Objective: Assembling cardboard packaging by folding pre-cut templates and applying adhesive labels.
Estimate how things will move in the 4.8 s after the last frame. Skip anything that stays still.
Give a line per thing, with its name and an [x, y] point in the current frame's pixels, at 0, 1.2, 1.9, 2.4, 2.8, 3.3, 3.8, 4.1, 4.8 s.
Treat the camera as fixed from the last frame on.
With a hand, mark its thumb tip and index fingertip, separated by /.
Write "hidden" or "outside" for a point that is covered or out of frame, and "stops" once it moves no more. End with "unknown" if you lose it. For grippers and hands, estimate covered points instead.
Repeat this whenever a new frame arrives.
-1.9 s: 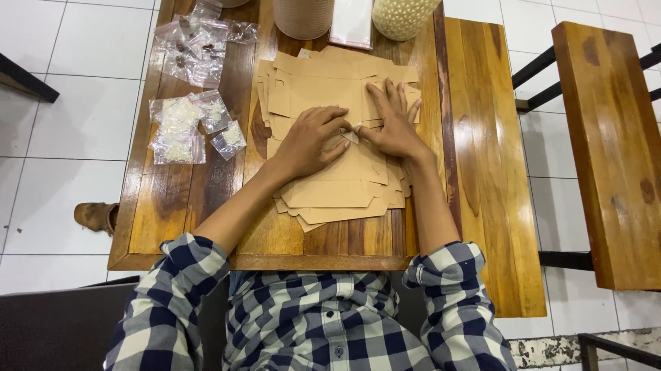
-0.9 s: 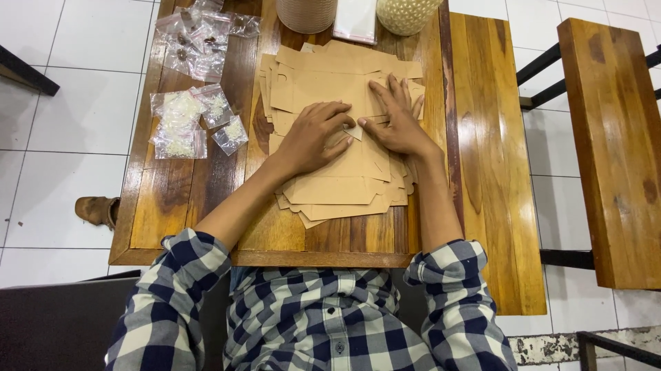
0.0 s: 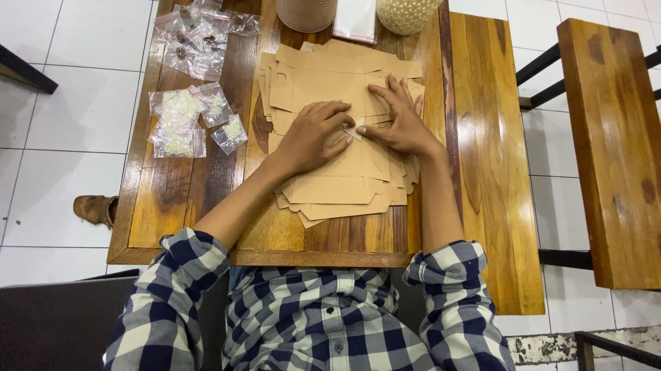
left hand: [348, 141]/[351, 127] [331, 131]/[342, 115] [277, 128]/[267, 131] [282, 120]/[274, 129] [296, 114]/[290, 130] [300, 131]/[290, 124] [296, 117]/[287, 109] [297, 131]/[288, 111] [298, 127]/[288, 113]
right hand: [356, 133]/[367, 86] [356, 137]/[366, 88] [354, 126]/[334, 105] [337, 130]/[320, 113] [345, 138]/[311, 109] [345, 138]/[311, 111] [339, 137]/[309, 126] stops

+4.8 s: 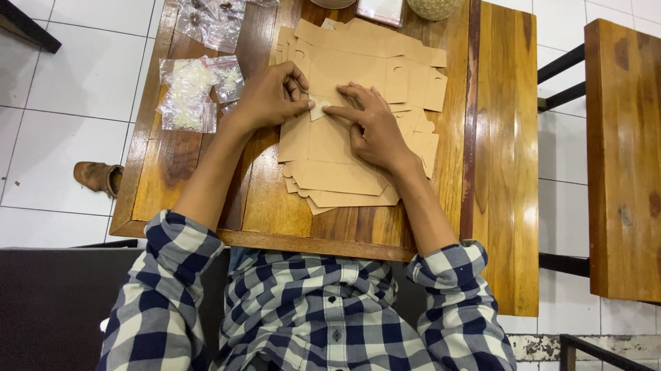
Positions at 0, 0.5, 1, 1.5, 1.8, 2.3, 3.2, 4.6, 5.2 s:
left hand: [313, 109]/[304, 93] [311, 100]/[303, 87] [313, 120]/[303, 92] [312, 113]/[303, 90] [309, 96]/[301, 90] [312, 114]/[303, 92] [312, 95]/[301, 91] [314, 106]/[303, 89] [315, 119]/[304, 92]

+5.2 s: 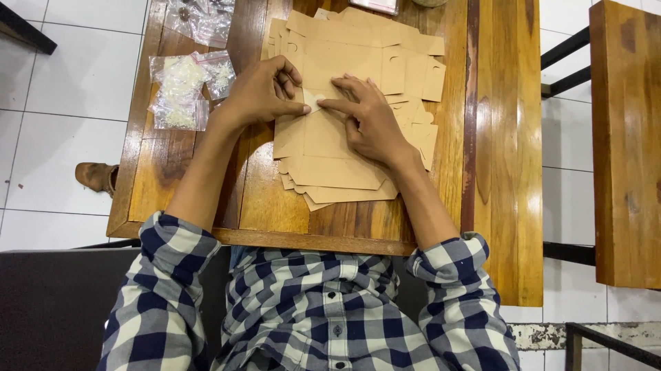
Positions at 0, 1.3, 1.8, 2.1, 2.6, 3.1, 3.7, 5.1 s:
pre-cut kraft cardboard box template: [332, 106] [333, 90] [335, 81] [370, 82] [354, 114] [330, 121] [322, 130] [319, 131]
left hand: [309, 114]/[297, 87] [305, 80]/[298, 59] [306, 61]/[300, 55] [358, 138]/[353, 133] [314, 129]/[322, 122] [300, 96]/[319, 84] [360, 153]/[360, 94] [361, 151]/[346, 92]
right hand: [350, 115]/[320, 103] [371, 109]/[385, 87] [356, 133]/[337, 130] [360, 99]/[329, 106] [436, 58]/[409, 73] [389, 108]/[394, 118] [365, 112]/[361, 92] [355, 89]/[391, 56]

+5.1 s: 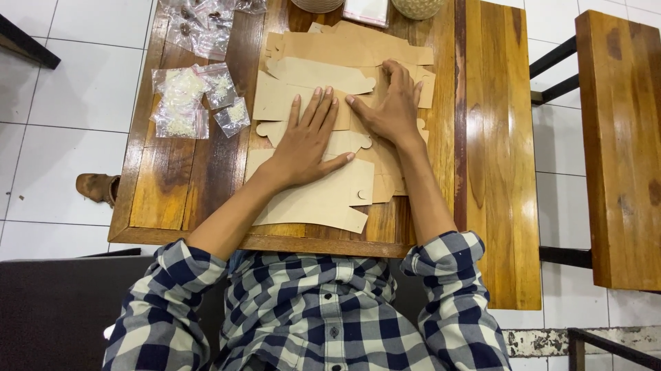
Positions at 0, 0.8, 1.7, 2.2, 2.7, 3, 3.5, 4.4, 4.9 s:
right hand: [348, 97]/[381, 66] [344, 128]/[385, 57] [350, 92]/[381, 65] [345, 107]/[381, 60] [345, 127]/[381, 59] [342, 116]/[381, 59] [347, 91]/[382, 62] [341, 127]/[381, 61] [343, 110]/[378, 63]

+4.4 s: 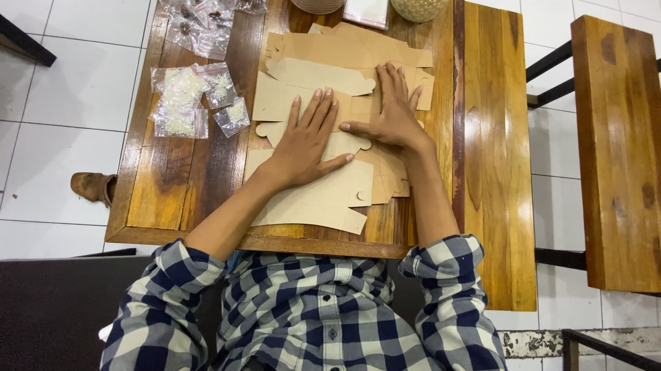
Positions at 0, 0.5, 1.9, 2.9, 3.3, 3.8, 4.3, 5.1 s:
right hand: [341, 128]/[381, 64] [343, 111]/[378, 65] [343, 105]/[373, 68] [339, 120]/[363, 68] [340, 119]/[326, 81] [328, 126]/[302, 108] stops

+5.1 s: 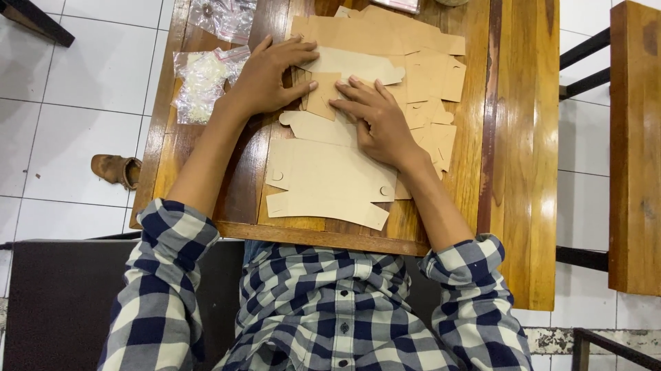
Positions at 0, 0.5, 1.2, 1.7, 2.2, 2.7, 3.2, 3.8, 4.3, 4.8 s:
left hand: [317, 85]/[318, 54] [320, 106]/[318, 58] [321, 104]/[319, 57] [317, 78]/[315, 58] [319, 99]/[315, 60] [319, 116]/[317, 59] [320, 104]/[315, 59] [320, 85]/[314, 64] [319, 107]/[316, 65] [319, 112]/[317, 65]

